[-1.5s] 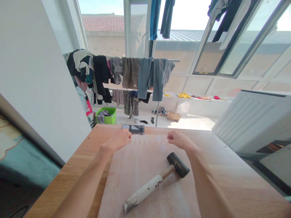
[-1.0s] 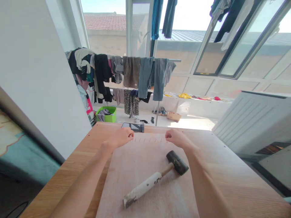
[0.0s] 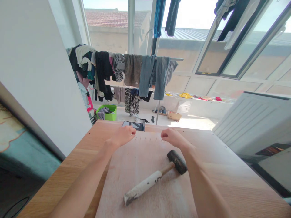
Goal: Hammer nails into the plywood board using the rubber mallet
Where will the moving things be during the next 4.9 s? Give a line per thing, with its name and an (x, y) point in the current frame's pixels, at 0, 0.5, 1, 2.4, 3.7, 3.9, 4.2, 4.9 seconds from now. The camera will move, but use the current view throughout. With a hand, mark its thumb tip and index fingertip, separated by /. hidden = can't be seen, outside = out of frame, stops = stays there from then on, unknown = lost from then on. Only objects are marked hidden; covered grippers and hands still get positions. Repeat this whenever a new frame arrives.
left hand: (133, 135)/(134, 137) (134, 137)/(135, 139) (135, 138)/(136, 140) (140, 137)/(142, 139) (146, 136)/(149, 139) (147, 135)/(149, 136) (150, 132)/(149, 132) (151, 130)/(149, 129)
right hand: (164, 139)/(162, 140) (164, 139)/(162, 140) (164, 139)/(161, 140) (159, 138)/(158, 140) (153, 137)/(151, 140) (152, 135)/(150, 137) (148, 133)/(147, 134) (147, 129)/(147, 130)

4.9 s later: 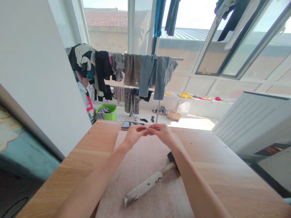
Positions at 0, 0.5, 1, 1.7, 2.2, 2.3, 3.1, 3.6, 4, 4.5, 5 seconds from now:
bunch of steel nails: (148, 132) (147, 131) (146, 128) (146, 125) (148, 127) (148, 127) (147, 129) (147, 129) (147, 129) (147, 130) (145, 131)
left hand: (151, 131)/(149, 129) (150, 133)/(150, 132) (147, 127)/(146, 126) (147, 125)/(146, 123) (149, 128)/(148, 125) (149, 128)/(149, 125) (150, 132)/(147, 129) (150, 131)/(146, 127) (151, 130)/(147, 127) (149, 130)/(147, 129) (144, 121)/(146, 125)
right hand: (147, 129)/(147, 130) (148, 129)/(149, 129) (146, 128)/(148, 127) (147, 126)/(148, 125) (148, 127)/(149, 127) (149, 127)/(148, 127) (148, 130)/(146, 131) (149, 130)/(146, 131) (150, 130)/(146, 130) (149, 131)/(146, 132) (147, 134)/(144, 135)

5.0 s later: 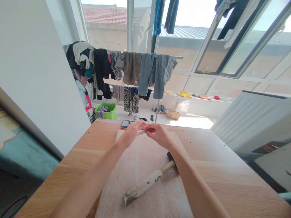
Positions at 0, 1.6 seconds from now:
left hand: (144, 120)/(146, 124) (110, 198)/(115, 186)
right hand: (147, 133)/(144, 134) (194, 172)/(191, 163)

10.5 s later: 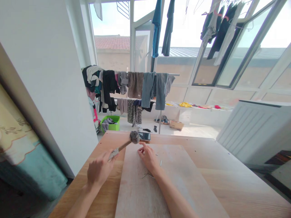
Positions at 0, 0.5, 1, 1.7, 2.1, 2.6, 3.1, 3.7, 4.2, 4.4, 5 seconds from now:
rubber mallet with white grip: (122, 147) (124, 149) (125, 151) (125, 150) (124, 148) (126, 149) (130, 152) stops
steel nail: (154, 154) (154, 154) (154, 154) (154, 154) (146, 148) (142, 148) (144, 152) stops
steel nail: (155, 162) (155, 162) (155, 162) (155, 162) (155, 162) (155, 162) (155, 162) (155, 162) (148, 152) (151, 148) (149, 150)
left hand: (114, 154)/(113, 151) (117, 157)/(115, 153) (117, 159)/(117, 154) (117, 157)/(115, 154) (116, 155)/(115, 153) (119, 157)/(117, 155) (123, 160)/(122, 157) stops
right hand: (140, 152)/(138, 145) (140, 152)/(140, 142) (141, 152)/(142, 140) (158, 156)/(155, 152) (151, 154)/(147, 152) (146, 152)/(142, 151) (145, 152)/(143, 146) (148, 151)/(148, 144) (152, 157)/(149, 155) (152, 149)/(150, 147) (150, 153)/(148, 149)

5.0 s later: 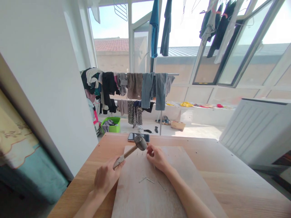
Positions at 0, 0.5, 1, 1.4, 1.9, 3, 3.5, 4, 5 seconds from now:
rubber mallet with white grip: (128, 153) (134, 156) (131, 153) (129, 151) (126, 149) (142, 155) (138, 155) (136, 152) (138, 153)
steel nail: (155, 167) (155, 167) (155, 167) (150, 158) (152, 153) (153, 153) (157, 155) (157, 155) hidden
steel nail: (160, 168) (160, 168) (160, 168) (160, 168) (160, 168) (160, 168) (160, 168) (159, 149) (157, 153)
left hand: (121, 162)/(120, 159) (127, 163)/(125, 159) (124, 162)/(123, 158) (123, 160)/(122, 157) (122, 159)/(122, 163) (135, 164)/(135, 161) (132, 164)/(133, 160) (132, 161)/(132, 159) (134, 162)/(133, 161)
right hand: (149, 155)/(146, 151) (150, 156)/(147, 146) (155, 153)/(154, 151) (155, 165)/(150, 161) (154, 155)/(151, 154) (154, 155)/(152, 148) (163, 163)/(160, 158) (160, 152)/(158, 150) (159, 155)/(156, 147)

